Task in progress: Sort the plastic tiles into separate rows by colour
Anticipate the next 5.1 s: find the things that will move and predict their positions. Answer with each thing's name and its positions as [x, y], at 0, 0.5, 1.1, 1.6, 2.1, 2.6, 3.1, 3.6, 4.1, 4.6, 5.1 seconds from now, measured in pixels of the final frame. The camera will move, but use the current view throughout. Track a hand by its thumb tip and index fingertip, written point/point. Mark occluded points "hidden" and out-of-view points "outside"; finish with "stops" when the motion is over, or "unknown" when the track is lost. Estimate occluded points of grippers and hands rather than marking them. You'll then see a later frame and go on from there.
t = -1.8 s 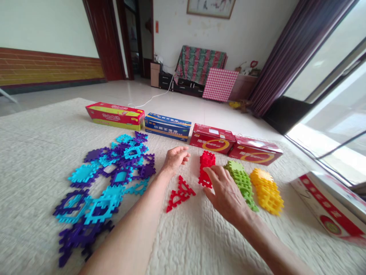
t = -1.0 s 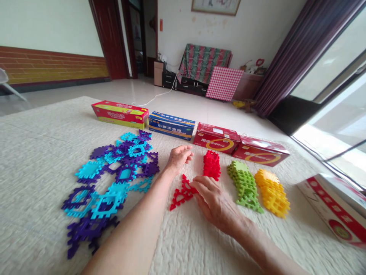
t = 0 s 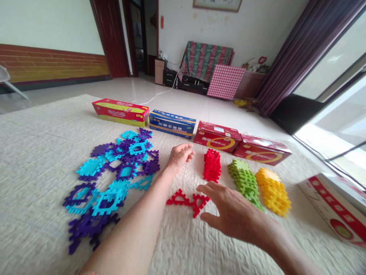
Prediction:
red triangular tile: [199, 203] [201, 201] [210, 177] [213, 180] [213, 180] [213, 180] [213, 180] hidden hidden hidden hidden
red triangular tile: [180, 199] [180, 199] [180, 199] [180, 199] [189, 195] [197, 207] [198, 210] [210, 178] [216, 183] stops
left hand: [192, 151]/[194, 147] [192, 151]/[194, 147] [192, 151]/[194, 147] [192, 151]/[194, 146] [192, 151]/[194, 147] [191, 151]/[194, 147] [192, 151]/[194, 147] [192, 151]/[193, 147] [191, 151]/[193, 146] [190, 151]/[194, 147] [172, 142]/[179, 140]
right hand: [207, 209]/[198, 194] [213, 204]/[200, 199] [216, 181]/[208, 172] [191, 196]/[185, 194] [198, 199]/[195, 199] [211, 205]/[192, 196] [210, 213]/[197, 210] [216, 184]/[213, 175] [195, 194]/[192, 194] [195, 193]/[191, 196] [181, 176]/[173, 171]

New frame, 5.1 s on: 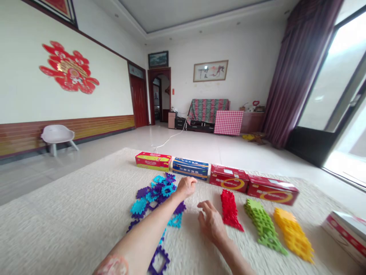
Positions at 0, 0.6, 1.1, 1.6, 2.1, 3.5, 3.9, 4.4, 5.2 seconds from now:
pile of purple and cyan tiles: [156, 205] [166, 201] [163, 205] [165, 196] [162, 200] [161, 204] [163, 207] [168, 219] [170, 225]
left hand: [193, 185]/[198, 183] [175, 181]/[176, 177] [176, 189]/[177, 185] [172, 179]/[171, 175] [171, 184]/[174, 186] unknown
right hand: [204, 214]/[198, 210] [183, 216]/[180, 202] [185, 216]/[180, 208] [175, 195]/[177, 183] [177, 200]/[176, 191] [174, 192]/[177, 183] [170, 196]/[172, 192] [187, 198]/[187, 190] [195, 213]/[195, 203]

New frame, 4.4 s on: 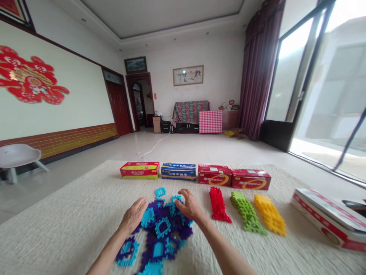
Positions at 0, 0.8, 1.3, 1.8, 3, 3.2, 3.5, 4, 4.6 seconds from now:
pile of purple and cyan tiles: [160, 229] [163, 233] [164, 237] [167, 230] [168, 231] [168, 231] [168, 231] [168, 231] [167, 228]
cyan square window tile: [161, 192] [161, 192] [161, 192] [161, 192] [162, 189] [166, 186] [180, 184] [189, 197] [222, 211]
left hand: [146, 204]/[147, 200] [147, 212]/[148, 207] [138, 233]/[143, 224] [135, 223]/[142, 219] [164, 193]/[163, 187] [167, 192]/[168, 182] [182, 191]/[182, 177] [186, 197]/[188, 183] [202, 228]/[207, 216]
right hand: [177, 203]/[176, 195] [186, 217]/[185, 207] outside outside/[133, 271] [187, 207]/[186, 203] [188, 206]/[186, 204] [190, 205]/[189, 198] [191, 204]/[191, 192] [225, 218]/[222, 205]

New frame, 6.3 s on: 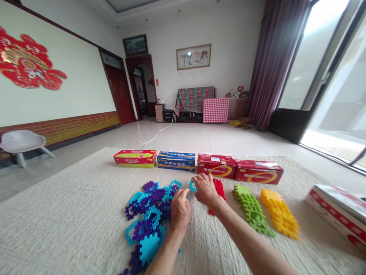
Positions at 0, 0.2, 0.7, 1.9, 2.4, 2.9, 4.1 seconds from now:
left hand: [183, 196]/[191, 189] [186, 197]/[193, 191] [192, 204]/[195, 208] outside/[154, 248] [141, 250]/[150, 224] [161, 192]/[166, 184] [166, 183]/[169, 182]
right hand: [198, 190]/[192, 183] [198, 189]/[192, 182] [197, 211]/[192, 214] [182, 234]/[182, 218] [161, 220]/[166, 203] [172, 200]/[172, 193] [176, 198]/[178, 187]

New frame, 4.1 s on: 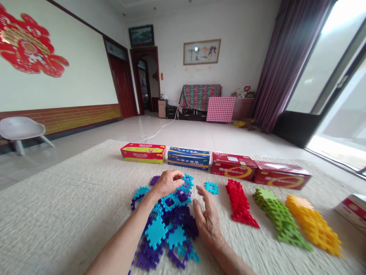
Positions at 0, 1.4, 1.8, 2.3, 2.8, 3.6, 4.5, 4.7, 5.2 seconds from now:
cyan square tile: [186, 182] [208, 185] [208, 187] [208, 188] hidden hidden hidden hidden hidden
cyan square frame tile: hidden [187, 178] [187, 178] [187, 180] [194, 180] [211, 184] stops
left hand: [183, 182]/[185, 181] [164, 170]/[168, 168] [165, 171]/[169, 170] [172, 180]/[179, 175] [175, 187]/[181, 181] [170, 175]/[175, 172] [151, 178]/[149, 179] [154, 176]/[154, 178] [152, 175]/[154, 175]
right hand: [196, 200]/[197, 187] [211, 192]/[204, 183] [203, 184]/[194, 175] [191, 177]/[191, 180] [198, 179]/[196, 179] [215, 187]/[208, 178] [215, 192]/[204, 178] [214, 190]/[204, 176] [188, 191]/[186, 186]

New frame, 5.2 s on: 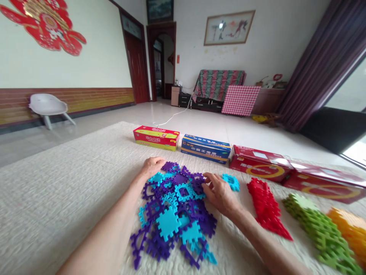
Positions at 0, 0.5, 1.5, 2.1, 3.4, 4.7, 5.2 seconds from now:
cyan square frame tile: [198, 195] [198, 195] [199, 192] [195, 181] [222, 200] [229, 181] [230, 181]
left hand: [165, 161]/[166, 162] [173, 166]/[176, 165] stops
right hand: [205, 184]/[202, 178] [203, 185]/[203, 178] [211, 191]/[204, 189] [204, 183]/[202, 182] [228, 205]/[219, 194] [230, 186]/[224, 171] [198, 181]/[194, 181]

